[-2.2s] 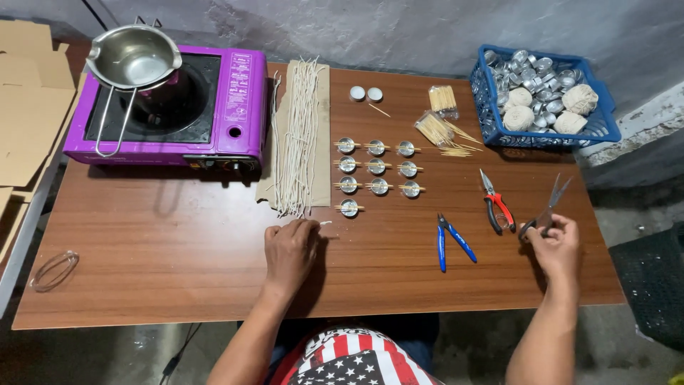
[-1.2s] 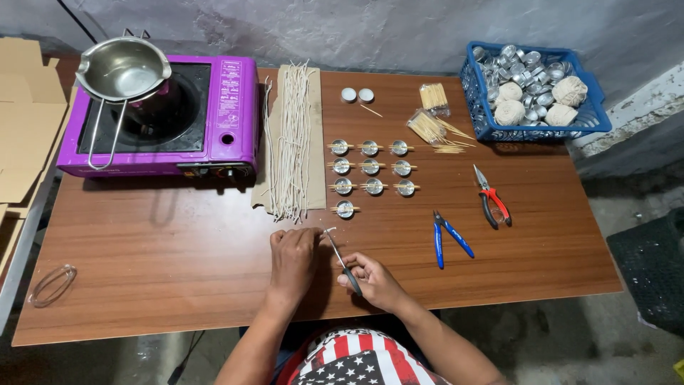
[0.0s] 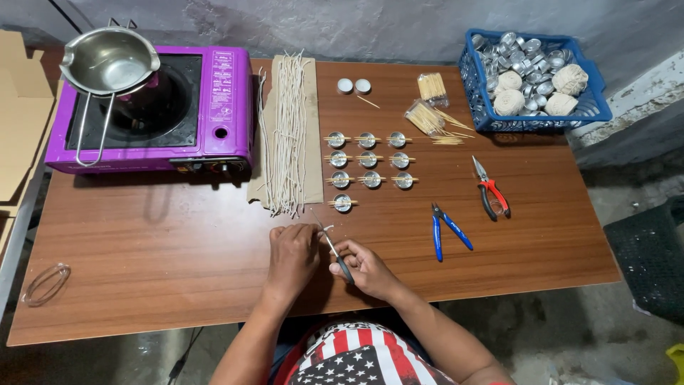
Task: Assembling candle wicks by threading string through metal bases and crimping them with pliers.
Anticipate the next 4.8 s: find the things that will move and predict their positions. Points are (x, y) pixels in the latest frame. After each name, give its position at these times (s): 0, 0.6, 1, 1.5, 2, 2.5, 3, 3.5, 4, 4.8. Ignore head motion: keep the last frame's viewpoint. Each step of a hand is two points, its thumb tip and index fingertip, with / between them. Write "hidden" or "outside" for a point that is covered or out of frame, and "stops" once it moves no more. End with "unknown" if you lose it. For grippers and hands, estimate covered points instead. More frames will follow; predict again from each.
black-handled scissors: (338, 258) (338, 253) (338, 255) (343, 251) (347, 251) (469, 200) (526, 189) (517, 189) (516, 186) (522, 194)
right hand: (331, 267)/(331, 252) (334, 270)/(334, 260) (334, 272)/(335, 261) (342, 262)/(335, 233) (353, 260)/(334, 235) (471, 227)/(467, 200) (527, 207)/(535, 196) (523, 209)/(522, 195) (521, 201)/(523, 189) (439, 127)/(437, 122)

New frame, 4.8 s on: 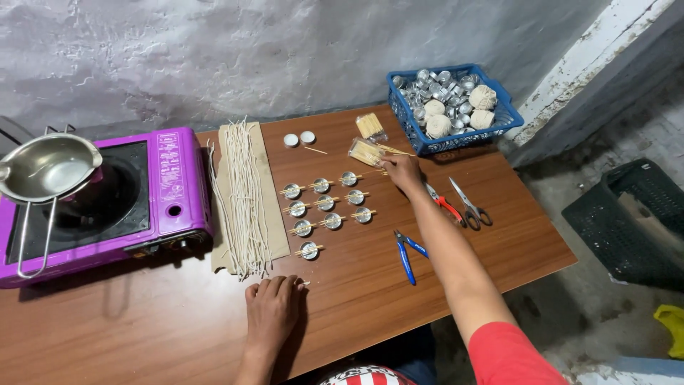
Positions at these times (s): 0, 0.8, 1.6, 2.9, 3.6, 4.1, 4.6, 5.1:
pair of wooden toothpicks: hidden hidden hidden (385, 153) (406, 160) (345, 230) (331, 249) (332, 253)
left hand: (300, 285)/(296, 279) (301, 285)/(296, 281) (301, 286)/(297, 281) (301, 285)/(297, 281) (299, 283)/(296, 276) (329, 247)/(326, 232) (323, 249)/(321, 240) (329, 252)/(326, 243)
right hand: (382, 162)/(380, 158) (379, 157)/(378, 160) (383, 154)/(382, 154) (386, 158)/(384, 159) (409, 161)/(406, 162) (353, 232)/(347, 227) (339, 257)/(337, 251) (337, 255)/(334, 251)

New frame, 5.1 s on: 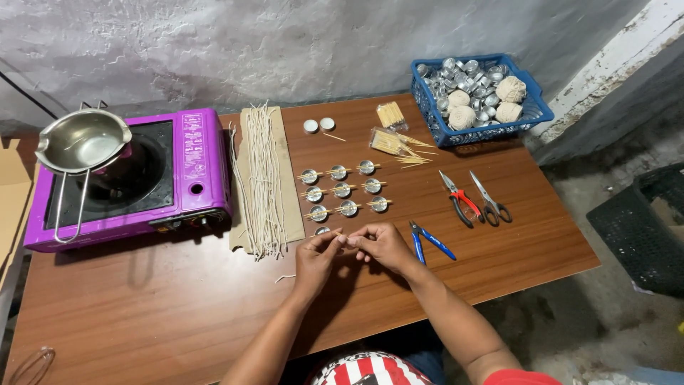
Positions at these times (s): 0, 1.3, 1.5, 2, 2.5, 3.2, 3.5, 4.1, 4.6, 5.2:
pair of wooden toothpicks: (346, 237) (346, 237) (337, 235) (333, 235) (337, 236) (338, 240) (339, 240) (365, 263) (361, 252) (354, 239)
left hand: (343, 236)/(340, 227) (335, 245)/(335, 239) (331, 242)/(328, 239) (328, 240)/(327, 238) (331, 244)/(330, 243) (332, 245)/(331, 244) (332, 247)/(332, 245) (364, 264)/(365, 262) (359, 254)/(360, 252) (350, 246)/(352, 245)
right hand: (350, 240)/(348, 236) (358, 233)/(356, 230) (398, 210)/(394, 206) (479, 214)/(482, 206) (476, 213)/(484, 203) (462, 222)/(461, 215) (461, 221)/(450, 209) (382, 258)/(376, 251) (361, 262)/(359, 257) (373, 246)/(374, 239)

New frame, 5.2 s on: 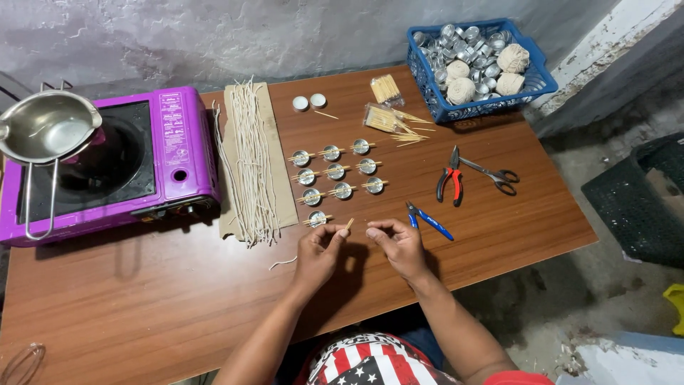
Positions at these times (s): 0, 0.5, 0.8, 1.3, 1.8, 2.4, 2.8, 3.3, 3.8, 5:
pair of wooden toothpicks: (348, 225) (355, 232) (352, 229) (354, 232) (358, 241) (361, 243) (360, 249) (354, 250) stops
left hand: (345, 231)/(347, 230) (352, 237)/(351, 236) (347, 236)/(345, 234) (351, 238)/(351, 236) (352, 246)/(352, 243) (353, 246)/(353, 246) (350, 251)/(351, 252) (345, 257)/(346, 255) (347, 245)/(348, 246) (342, 247)/(346, 250)
right hand: (368, 230)/(369, 224) (362, 225)/(360, 222) (362, 226)/(362, 222) (356, 246)/(355, 243) (353, 252)/(354, 251) (355, 253)/(355, 251) (356, 253)/(355, 253) (352, 249)/(363, 249) (351, 251)/(350, 249) (353, 253)/(351, 251)

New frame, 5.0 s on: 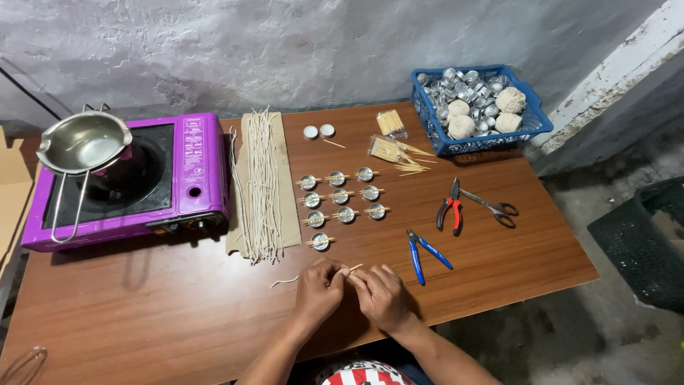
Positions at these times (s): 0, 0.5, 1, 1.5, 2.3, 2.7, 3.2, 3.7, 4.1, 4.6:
pair of wooden toothpicks: (354, 267) (360, 268) (359, 283) (352, 272) (354, 262) (359, 263) (361, 268) (360, 273) (360, 284) (350, 276)
left hand: (343, 270)/(346, 273) (351, 270)/(353, 271) (351, 285)/(351, 288) (343, 279)/(344, 276) (347, 264)/(349, 266) (350, 265)/(353, 265) (355, 270)/(357, 268) (352, 275)/(353, 274) (349, 286)/(352, 286) (345, 276)/(347, 277)

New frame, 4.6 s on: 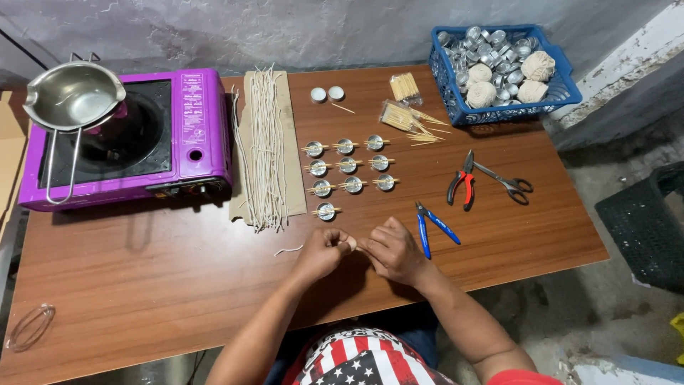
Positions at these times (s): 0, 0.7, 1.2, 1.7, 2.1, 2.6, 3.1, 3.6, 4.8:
blue-handled cutters: (431, 226) (431, 226) (431, 226) (431, 226) (429, 218) (414, 253) (379, 262) (380, 260) (401, 243)
pair of wooden toothpicks: (357, 247) (365, 237) (364, 241) (364, 238) (363, 233) (357, 221) stops
thin clear elastic band: hidden hidden hidden (388, 238) (392, 232) (382, 215) (389, 215) (390, 216) (390, 225)
left hand: (351, 246)/(353, 248) (358, 242)/(361, 239) (358, 246)/(360, 245) (363, 248)/(364, 244) (365, 242)/(366, 238) (361, 228)/(359, 223) stops
right hand: (357, 246)/(356, 245) (364, 248)/(369, 241) (368, 237)/(366, 241) (404, 217)/(403, 215) (416, 238)/(439, 214) (420, 258)/(396, 242) (380, 254)/(361, 253) (377, 253)/(362, 253) (396, 241)/(395, 231)

